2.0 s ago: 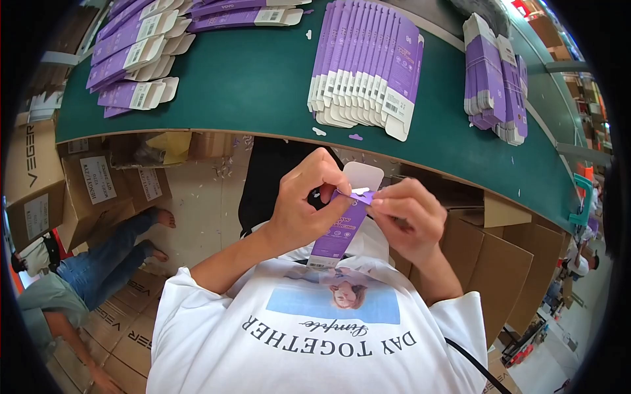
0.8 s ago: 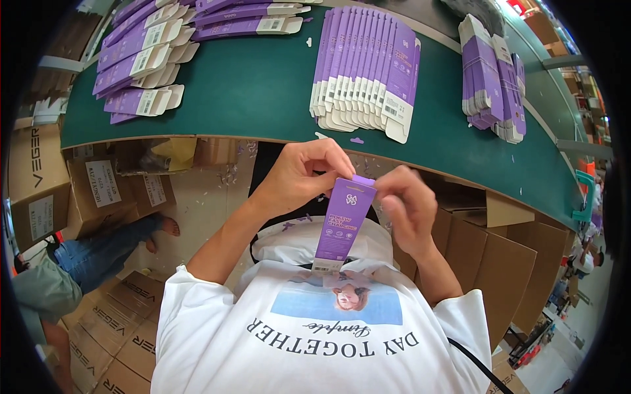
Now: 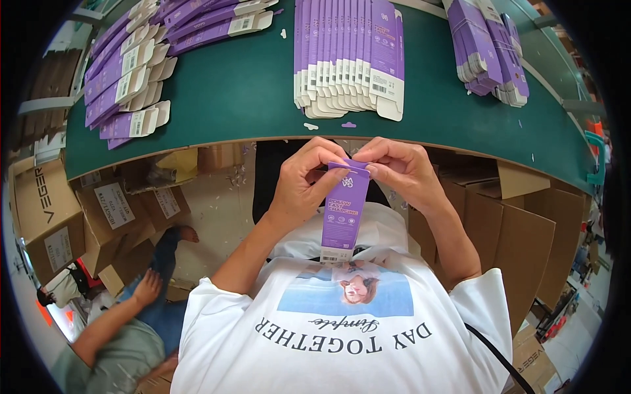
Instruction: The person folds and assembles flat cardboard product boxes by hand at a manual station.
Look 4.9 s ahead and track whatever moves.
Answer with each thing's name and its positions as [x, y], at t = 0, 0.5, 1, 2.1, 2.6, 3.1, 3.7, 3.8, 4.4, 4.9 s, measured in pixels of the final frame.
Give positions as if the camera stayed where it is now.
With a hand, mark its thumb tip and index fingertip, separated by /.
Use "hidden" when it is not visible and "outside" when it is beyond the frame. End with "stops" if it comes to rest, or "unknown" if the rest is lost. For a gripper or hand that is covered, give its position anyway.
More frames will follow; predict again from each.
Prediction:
purple cardboard product box: [343, 210] [343, 208] [345, 205] outside stops
purple cardboard product box: [387, 57] [387, 57] [387, 57] [387, 57] [401, 47] [322, 97] [351, 148] [352, 147] [348, 154] [344, 170]
left hand: [342, 177]/[347, 161] [343, 163]/[347, 159] [340, 164]/[348, 163] [214, 113]/[223, 98] [374, 104]/[375, 74] [334, 80]/[362, 73] [358, 168]/[362, 154] [354, 173]/[363, 157] [344, 192]/[356, 181] [323, 185]/[329, 171]
right hand: [366, 172]/[357, 161] [368, 184]/[355, 167] [362, 194]/[360, 167] [340, 48]/[342, 4] [415, 120]/[418, 85] [384, 195]/[381, 172] [338, 156]/[342, 125] [339, 157]/[342, 127] [346, 150]/[346, 136] [340, 154]/[340, 154]

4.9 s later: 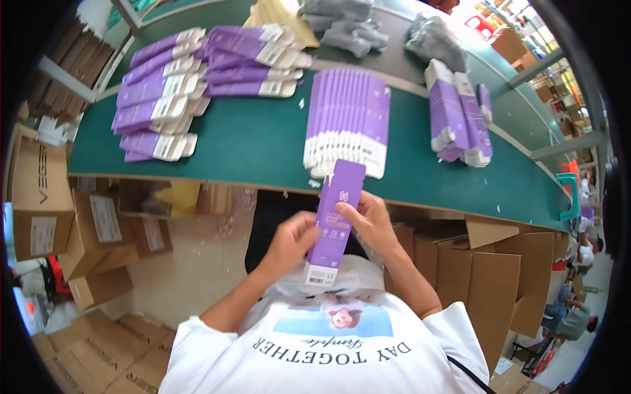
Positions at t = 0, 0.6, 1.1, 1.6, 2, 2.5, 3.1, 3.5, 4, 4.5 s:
purple cardboard product box: [334, 223] [318, 240] [322, 245] [326, 243] [326, 242] [328, 247] [330, 259] stops
left hand: [318, 232]/[323, 221] [313, 224]/[316, 204] [315, 224]/[319, 214] [322, 220]/[324, 202] [324, 218]/[324, 186] [325, 228]/[328, 190] [329, 238]/[339, 216] [339, 237]/[340, 231] [336, 230]/[337, 225] [339, 222]/[342, 217]
right hand: [334, 208]/[334, 208] [327, 221]/[333, 209] [331, 219]/[332, 217] [337, 215]/[339, 211] [338, 218]/[339, 201] [342, 222]/[342, 194] [348, 240]/[343, 221] [354, 241]/[354, 236] [369, 220]/[373, 219] [349, 233]/[356, 236]

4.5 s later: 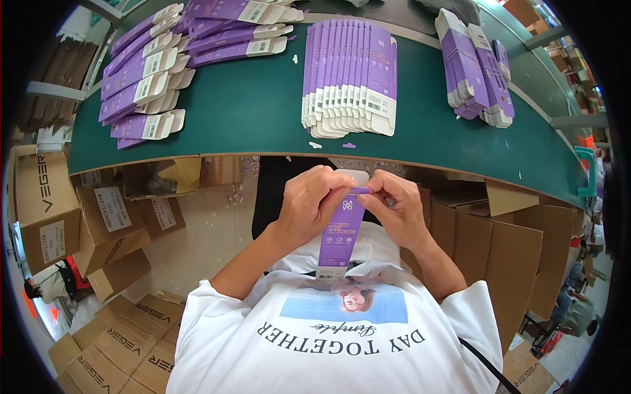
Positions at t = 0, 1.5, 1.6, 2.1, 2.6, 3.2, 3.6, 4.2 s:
purple cardboard product box: [341, 227] [334, 225] [335, 225] [299, 179] [227, 30] [216, 29] [227, 35] [232, 28]
purple cardboard product box: [382, 79] [382, 79] [382, 79] [382, 79] [382, 79] [382, 79] [386, 76] [320, 113]
left hand: [345, 188]/[348, 183] [325, 185]/[333, 185] [323, 185]/[332, 188] [264, 134]/[272, 129] [272, 138]/[276, 124] [224, 52]/[226, 28] [238, 45]/[240, 28] [326, 90]/[345, 89]
right hand: [357, 200]/[366, 204] [352, 207]/[345, 196] [351, 207]/[346, 195] [334, 219]/[326, 188] [273, 24]/[270, 18] [380, 128]/[378, 90] [389, 131]/[384, 103] [352, 203]/[342, 187]

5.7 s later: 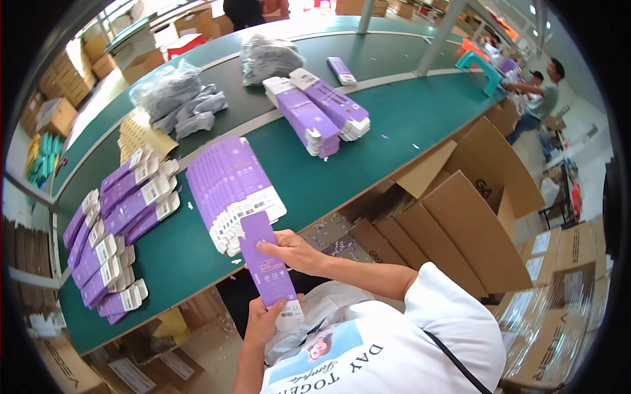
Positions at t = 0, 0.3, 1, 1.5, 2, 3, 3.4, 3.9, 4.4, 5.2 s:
purple cardboard product box: [270, 268] [267, 271] [272, 290] [271, 294] [269, 296] [274, 299] [276, 302] [276, 304] [278, 304] [262, 295]
left hand: [285, 302]/[291, 291] [279, 305]/[288, 295] [251, 283]/[244, 270] [257, 288]/[256, 278] [251, 286]/[241, 276] [266, 285]/[243, 258] [267, 286]/[248, 261] [272, 288]/[266, 278] [276, 287]/[270, 286] [272, 297]/[268, 307]
right hand: [259, 251]/[256, 253] [258, 249]/[256, 258] [259, 280]/[263, 281] [268, 274]/[271, 272] [264, 274]/[266, 273] [279, 278]/[256, 250] [282, 278]/[256, 260] [283, 279]/[275, 274] [289, 279]/[285, 277] [284, 287]/[279, 286]

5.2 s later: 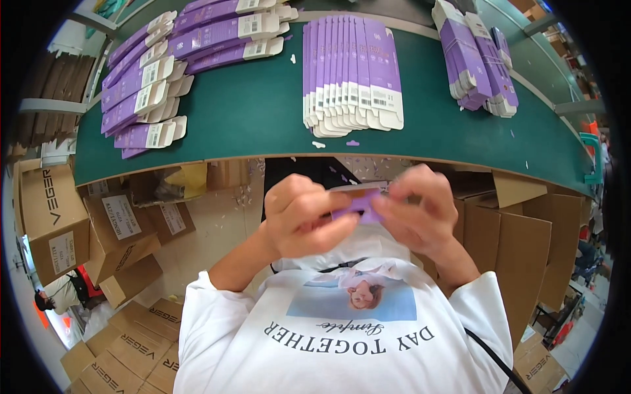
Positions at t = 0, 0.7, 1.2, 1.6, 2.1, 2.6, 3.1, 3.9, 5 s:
purple cardboard product box: [353, 207] [345, 215] [350, 221] [347, 219] [349, 220] [350, 221] [351, 219] [330, 112] outside
purple cardboard product box: [384, 73] [384, 73] [384, 73] [384, 73] [384, 73] [384, 73] [384, 73] [384, 73] [405, 67]
left hand: [355, 213]/[351, 225] [337, 173]/[338, 157] [340, 182]/[348, 175] [341, 187]/[346, 177] [345, 180]/[349, 176] [342, 177]/[349, 178] [346, 175]/[355, 179] [273, 112]/[280, 100] [380, 122]/[371, 93]
right hand: [377, 208]/[381, 208] [356, 190]/[364, 186] [368, 180]/[364, 173] [366, 183]/[358, 177] [368, 184]/[362, 178] [366, 194]/[362, 184] [363, 201]/[363, 181] [374, 139]/[367, 111] [423, 133]/[423, 108]

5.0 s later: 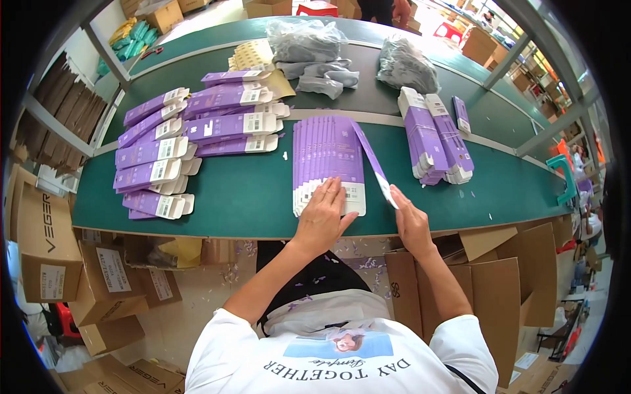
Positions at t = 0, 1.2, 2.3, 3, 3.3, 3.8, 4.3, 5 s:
purple cardboard product box: [374, 163] [337, 259] [320, 281] [319, 286] [322, 292] [321, 294] [326, 296] [318, 288]
left hand: [354, 212]/[347, 188] [337, 285]/[344, 278] [311, 270]/[314, 253] [316, 265]/[317, 238] [314, 270]/[318, 248] [321, 270]/[321, 260] [326, 273]/[325, 270] [317, 263]/[316, 261]
right hand: [390, 216]/[389, 196] [343, 241]/[334, 236] [326, 260]/[324, 253] [326, 266]/[323, 245] [329, 275]/[323, 252] [333, 268]/[329, 260] [344, 266]/[341, 265] [366, 257]/[368, 252]

